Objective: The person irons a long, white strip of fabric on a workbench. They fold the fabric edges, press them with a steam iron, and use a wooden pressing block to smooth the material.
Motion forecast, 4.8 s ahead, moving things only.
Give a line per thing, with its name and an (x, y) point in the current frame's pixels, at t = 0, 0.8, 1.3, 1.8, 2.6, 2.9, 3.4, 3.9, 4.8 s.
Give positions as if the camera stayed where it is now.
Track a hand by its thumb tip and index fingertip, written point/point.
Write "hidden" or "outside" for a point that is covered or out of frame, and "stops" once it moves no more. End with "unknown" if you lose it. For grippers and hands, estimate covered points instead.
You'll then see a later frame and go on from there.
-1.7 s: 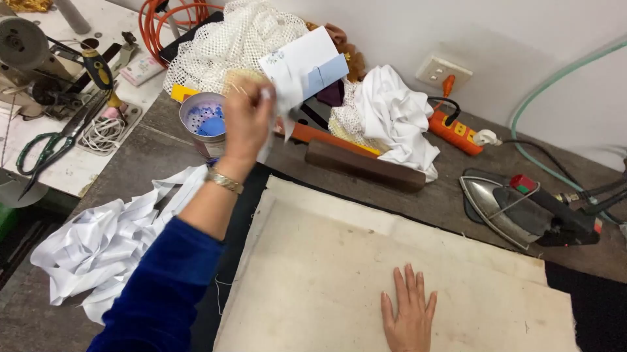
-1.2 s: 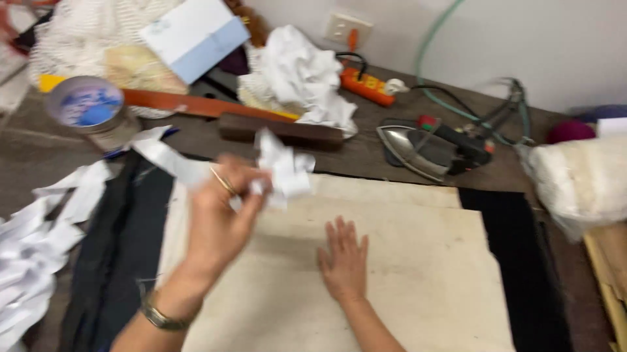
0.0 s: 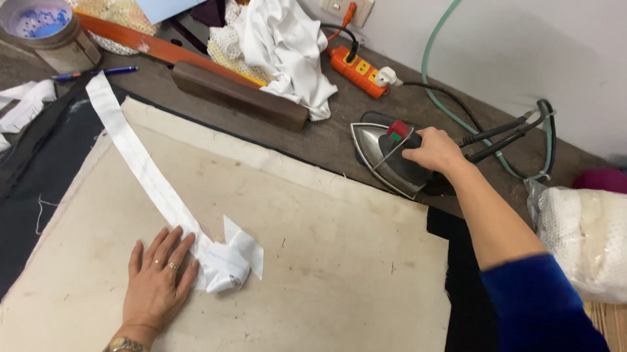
steam iron: (404, 158) (400, 267) (392, 251) (398, 260) (395, 265) stops
white fabric strip with blue line: (230, 262) (230, 262) (230, 262) (230, 262) (233, 256) (250, 267) (257, 274) (247, 282) (199, 217)
white fabric strip with blue line: (147, 171) (147, 171) (147, 171) (147, 171) (133, 149) (68, 85) (143, 144) (132, 134) (132, 158)
left hand: (194, 265)/(191, 236) (197, 264)/(194, 236) (192, 262)/(188, 233) (184, 266)/(186, 235) (148, 203)/(165, 189) (56, 80)/(63, 70) (225, 238)/(230, 234) (194, 147)/(192, 135) (105, 161)/(105, 155)
right hand: (405, 153)/(410, 147) (399, 254)/(411, 254) (400, 246)/(412, 239) (396, 250)/(411, 235) (309, 284)/(310, 276) (334, 309)/(335, 301) (329, 311)/(326, 298) (327, 303)/(325, 296) (342, 303)/(341, 304)

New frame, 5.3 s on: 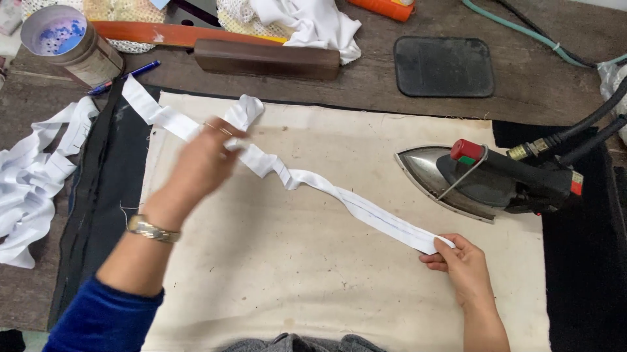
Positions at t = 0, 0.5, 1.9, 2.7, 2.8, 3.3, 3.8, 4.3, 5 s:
white fabric strip with blue line: (318, 184) (324, 200) (334, 200) (265, 218) (267, 219) (265, 216) (288, 216) (292, 208) (285, 209)
left hand: (240, 150)/(245, 139) (311, 217)/(301, 223) (283, 197)/(286, 170) (213, 209)/(222, 195) (251, 206)/(259, 199) (371, 252)/(373, 234) (226, 208)/(218, 215) (190, 199)/(192, 185) (198, 211)/(199, 197)
right hand: (436, 240)/(431, 240) (437, 239)/(432, 239) (433, 238)/(430, 241) (399, 227)/(397, 222) (400, 230)/(397, 223) (414, 235)/(408, 225) stops

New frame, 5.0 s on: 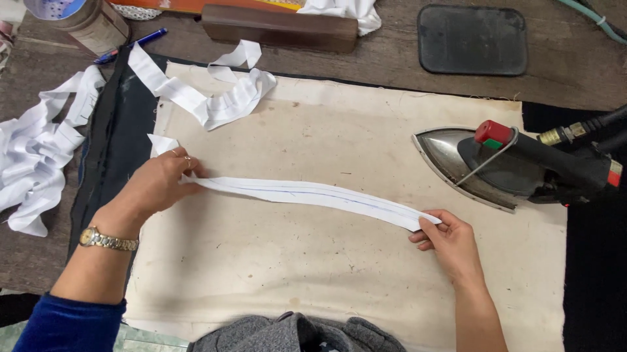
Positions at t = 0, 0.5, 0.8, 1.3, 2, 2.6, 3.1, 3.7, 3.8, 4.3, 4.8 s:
white fabric strip with blue line: (289, 192) (279, 182) (287, 186) (280, 182) (284, 181) (287, 181) (290, 182) (290, 182) (289, 182) (283, 179) (288, 179)
left hand: (200, 190)/(201, 175) (167, 164)/(167, 136) (279, 175)/(286, 162) (394, 210)/(400, 200) (395, 206)/(397, 205) (395, 213)/(398, 211) (399, 217)/(399, 214) (398, 225)/(397, 221) (396, 230)/(399, 222) (399, 236)/(409, 213) (398, 233)/(409, 213)

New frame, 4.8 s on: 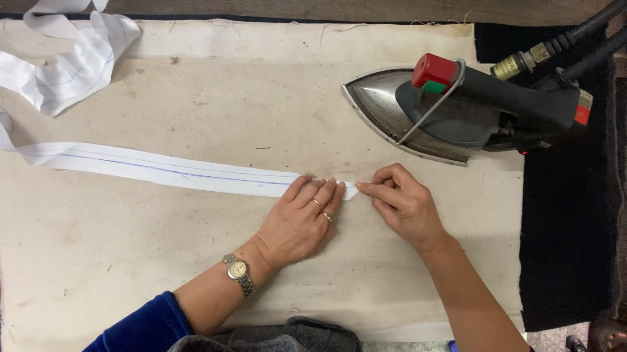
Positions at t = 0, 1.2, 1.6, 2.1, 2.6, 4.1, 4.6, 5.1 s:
steam iron: (462, 109) (462, 109) (462, 109) (462, 109) (456, 110) (469, 201) (467, 196) (461, 184)
right hand: (374, 191)/(360, 188) (376, 190)/(361, 188) (376, 189)/(361, 187) (379, 193)/(366, 191) (449, 95)/(445, 75) (463, 216)/(474, 215) (465, 212)/(472, 214) (461, 198)/(466, 201)

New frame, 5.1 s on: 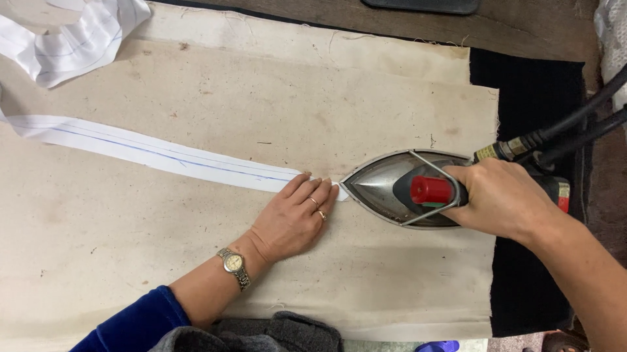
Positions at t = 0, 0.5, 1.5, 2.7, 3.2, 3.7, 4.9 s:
steam iron: (451, 192) (446, 172) (438, 153) (425, 150) (424, 151) (417, 149) (407, 149)
white fabric strip with blue line: (176, 159) (177, 160) (170, 157) (168, 155) (166, 156) (163, 155) (161, 155)
left hand: (330, 211)/(338, 187) (322, 205)/(330, 195) (304, 174)/(315, 174) (297, 179)/(310, 179) (285, 180)/(298, 176) (286, 179)/(296, 177) (267, 178)/(278, 174)
right hand: (450, 205)/(455, 207) (444, 183)/(452, 187) (443, 167)/(448, 166) (421, 164)/(433, 164) (420, 163)/(435, 166) (410, 166)/(425, 164) (398, 165)/(412, 167)

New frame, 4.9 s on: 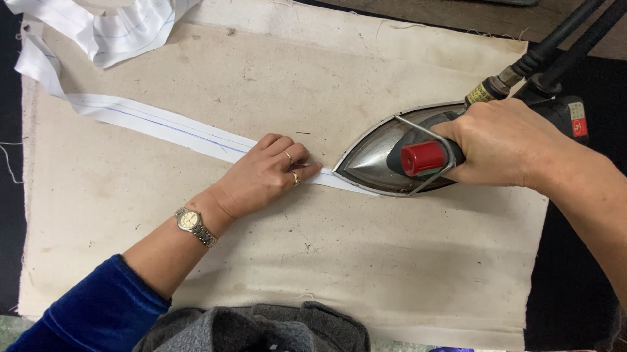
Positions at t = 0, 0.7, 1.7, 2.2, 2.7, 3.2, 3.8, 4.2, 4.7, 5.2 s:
steam iron: (453, 147) (442, 146) (430, 146) (426, 145) (416, 145) (412, 144) (400, 142) (399, 142) (388, 140) (385, 140)
white fabric strip with blue line: (206, 139) (203, 138) (198, 137) (195, 136) (193, 136) (186, 134) (185, 134) (175, 130) (175, 130) (163, 126)
left hand: (305, 168)/(317, 165) (300, 167)/(319, 160) (290, 166)/(304, 160) (273, 161)/(293, 155) (273, 161)/(292, 155) (259, 157)/(279, 151) (259, 155)/(279, 148) (249, 154)/(265, 149) (250, 155)/(263, 150) (235, 148)/(251, 143)
right hand: (444, 163)/(460, 166) (436, 161)/(449, 167) (425, 159)/(434, 165) (420, 158)/(431, 165) (404, 158)/(416, 165) (404, 160)/(413, 165) (390, 159)/(393, 161) (389, 158)/(398, 162) (379, 158)/(387, 160) (377, 157)/(385, 158)

